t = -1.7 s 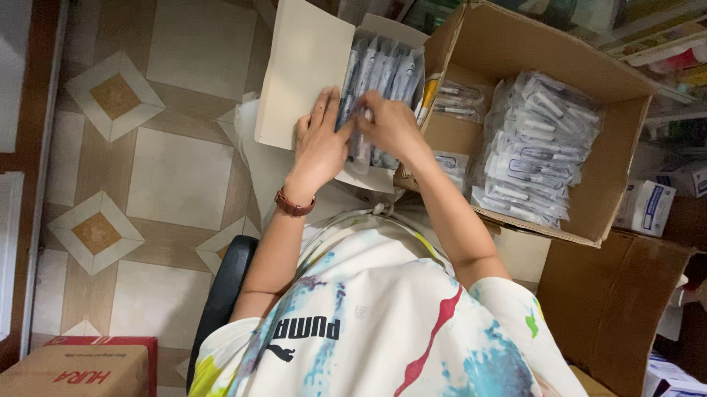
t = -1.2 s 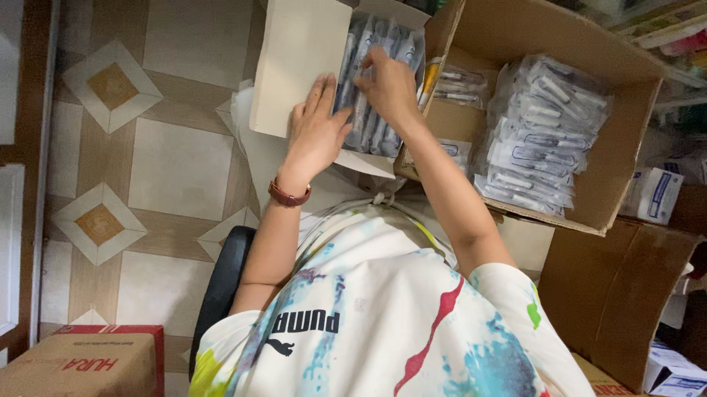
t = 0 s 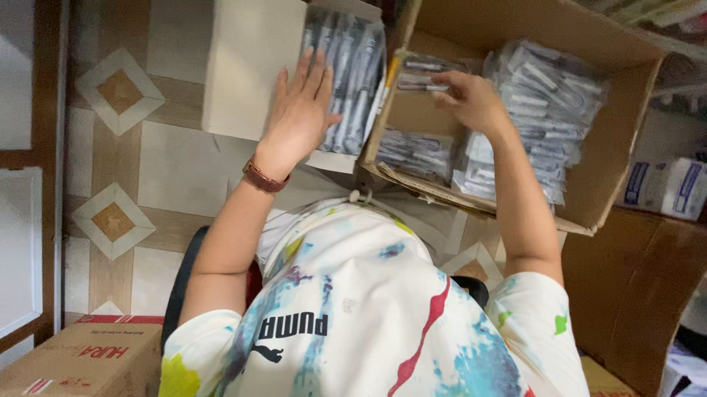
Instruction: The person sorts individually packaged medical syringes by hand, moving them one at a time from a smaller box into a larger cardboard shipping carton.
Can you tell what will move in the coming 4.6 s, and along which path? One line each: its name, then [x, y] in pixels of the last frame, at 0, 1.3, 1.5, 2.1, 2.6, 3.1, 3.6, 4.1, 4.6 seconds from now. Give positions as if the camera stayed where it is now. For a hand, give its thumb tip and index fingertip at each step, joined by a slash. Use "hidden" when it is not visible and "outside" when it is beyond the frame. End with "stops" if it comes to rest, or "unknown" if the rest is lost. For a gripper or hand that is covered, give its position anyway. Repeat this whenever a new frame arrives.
packaged syringe: [429, 66] [420, 76] [349, 114] [325, 101] [321, 98] hidden hidden hidden hidden
packaged syringe: [429, 86] [429, 86] [429, 86] [429, 86] [429, 86] [429, 86] [429, 86] [424, 75] [432, 68]
left hand: [336, 120]/[327, 70] [311, 132]/[305, 100] [307, 127]/[306, 108] [289, 128]/[298, 108] [302, 121]/[308, 90] [319, 108]/[321, 82] [358, 122]/[334, 71] [357, 121]/[333, 77] [349, 120]/[330, 79]
right hand: [436, 96]/[437, 80] [426, 59]/[414, 45] [358, 103]/[340, 93] [328, 80]/[312, 68] [332, 79]/[315, 60] [406, 90]/[398, 77] [455, 81]/[454, 72] [429, 74]/[428, 68] [436, 71]/[445, 38]

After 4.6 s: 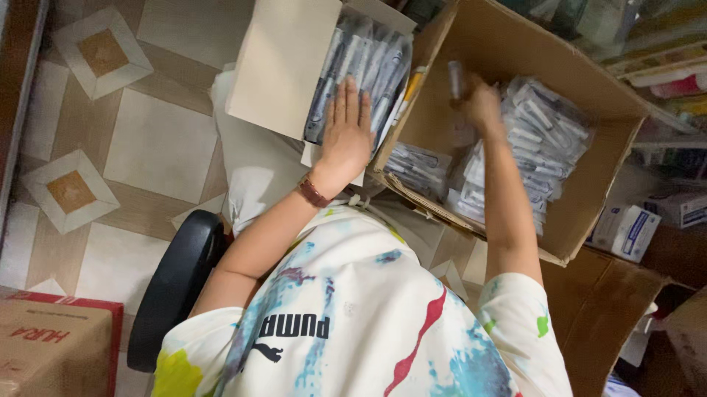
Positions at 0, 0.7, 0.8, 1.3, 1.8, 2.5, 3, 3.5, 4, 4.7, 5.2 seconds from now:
packaged syringe: [460, 99] [336, 102] [324, 95] [322, 87] hidden hidden hidden hidden hidden hidden hidden
packaged syringe: hidden hidden hidden hidden hidden [417, 155] [423, 142] [484, 103] [439, 117] [430, 117] [380, 149]
left hand: [372, 133]/[362, 92] [362, 132]/[357, 105] [361, 133]/[355, 101] [359, 132]/[351, 98] [367, 136]/[342, 88] [377, 131]/[372, 86] [340, 120]/[343, 88] [332, 126]/[329, 106] [335, 104]/[329, 94] [353, 148]/[365, 124] [351, 155]/[364, 126]
right hand: [451, 101]/[464, 72] [324, 83]/[326, 75] [317, 72]/[321, 66] [324, 70]/[323, 58] [444, 88]/[441, 80] [413, 173]/[414, 139] [438, 154]/[433, 141] [463, 121]/[472, 114] [426, 130]/[435, 119] [421, 128]/[435, 107] [387, 150]/[381, 138]

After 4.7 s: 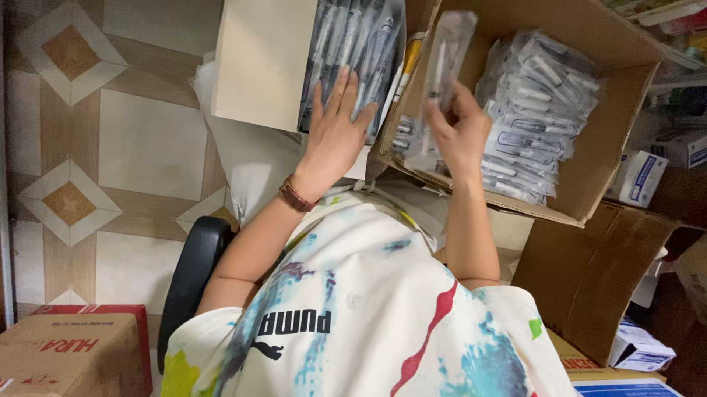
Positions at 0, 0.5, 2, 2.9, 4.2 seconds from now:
packaged syringe: [440, 90] [390, 132] hidden hidden hidden
packaged syringe: hidden hidden hidden [408, 122] [399, 53]
left hand: [360, 132]/[371, 105] [358, 139]/[370, 107] [371, 117]/[381, 91] [367, 98]/[385, 68] [282, 108]/[286, 98]
right hand: [431, 103]/[445, 79] [398, 132]/[391, 120] [439, 109]/[431, 96] [416, 127]/[418, 113] [430, 39]/[415, 26]

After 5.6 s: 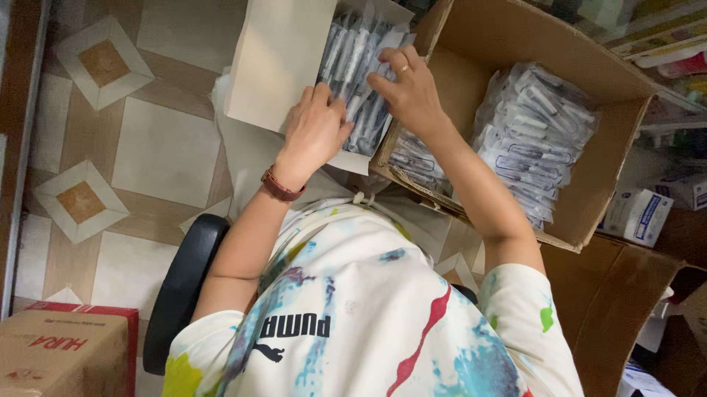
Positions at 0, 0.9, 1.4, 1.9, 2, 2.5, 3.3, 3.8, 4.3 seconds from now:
packaged syringe: hidden hidden [420, 142] [428, 135] [442, 124] [392, 157] [372, 94] hidden hidden
left hand: [350, 128]/[340, 118] [360, 112]/[352, 63] [351, 93]/[333, 50] [354, 114]/[358, 97] [354, 123]/[361, 108] [350, 139]/[363, 107] [355, 123]/[348, 102] [350, 121]/[348, 112] [360, 123]/[355, 108]
right hand: [388, 87]/[373, 77] [452, 92]/[448, 81] [429, 144]/[427, 132] [432, 138]/[435, 129] [446, 131]/[444, 120] [398, 144]/[391, 133] [380, 80]/[370, 69] [434, 87]/[431, 65] [447, 129]/[444, 118]

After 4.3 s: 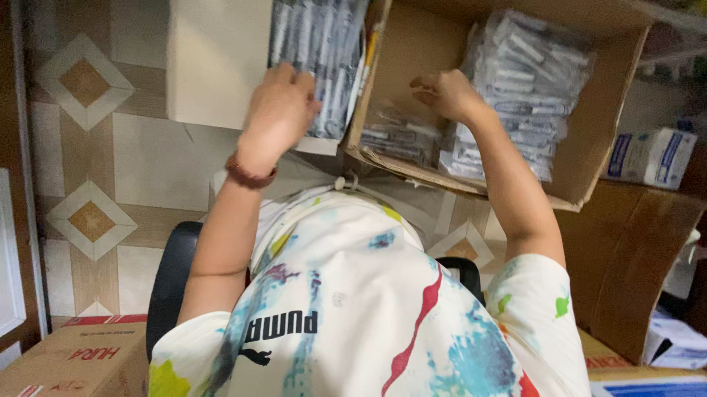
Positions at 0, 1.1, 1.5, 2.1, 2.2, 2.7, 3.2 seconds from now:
packaged syringe: hidden [389, 125] [426, 90] [289, 71] [277, 74] [270, 74] [276, 70]
left hand: [315, 106]/[307, 92] [368, 169]/[374, 154] [364, 175]/[369, 161] [229, 126]/[227, 113] [237, 129]/[234, 115] [242, 130]/[236, 113] [258, 114]/[244, 89]
right hand: [418, 98]/[414, 86] [392, 134]/[391, 123] [438, 113]/[439, 94] [304, 74]/[284, 71] [285, 83]/[269, 78] [280, 83]/[255, 80] [281, 61]/[262, 47]

